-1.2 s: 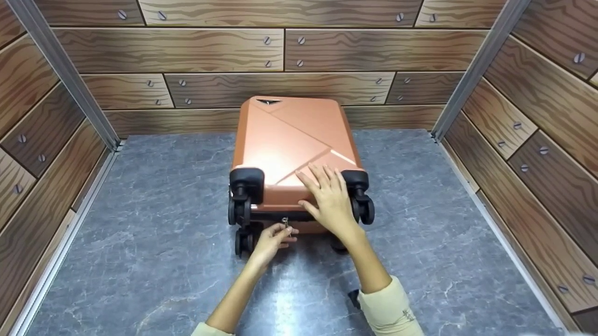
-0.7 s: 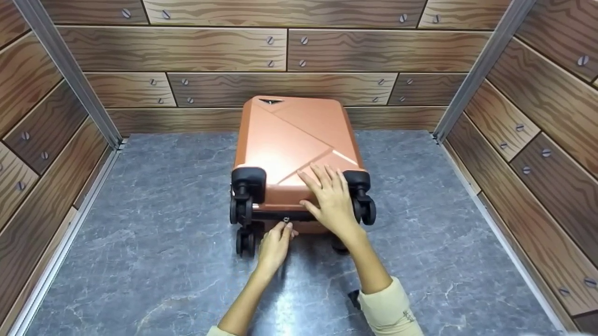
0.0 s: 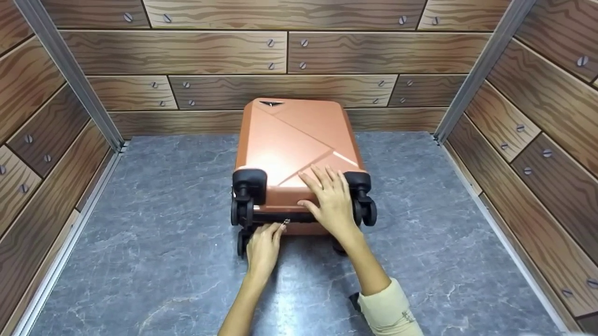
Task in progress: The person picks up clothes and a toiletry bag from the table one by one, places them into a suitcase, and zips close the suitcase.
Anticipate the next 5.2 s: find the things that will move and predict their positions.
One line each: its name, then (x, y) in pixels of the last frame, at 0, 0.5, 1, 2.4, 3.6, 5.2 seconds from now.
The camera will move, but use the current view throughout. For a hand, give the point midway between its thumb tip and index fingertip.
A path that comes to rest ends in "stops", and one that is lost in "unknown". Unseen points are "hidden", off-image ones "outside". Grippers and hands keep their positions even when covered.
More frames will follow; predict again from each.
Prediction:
silver suitcase zipper pull: (286, 222) (283, 222) (272, 222) (267, 221) (255, 221) hidden
left hand: (294, 231) (290, 233) (278, 232) (277, 228) (263, 230) unknown

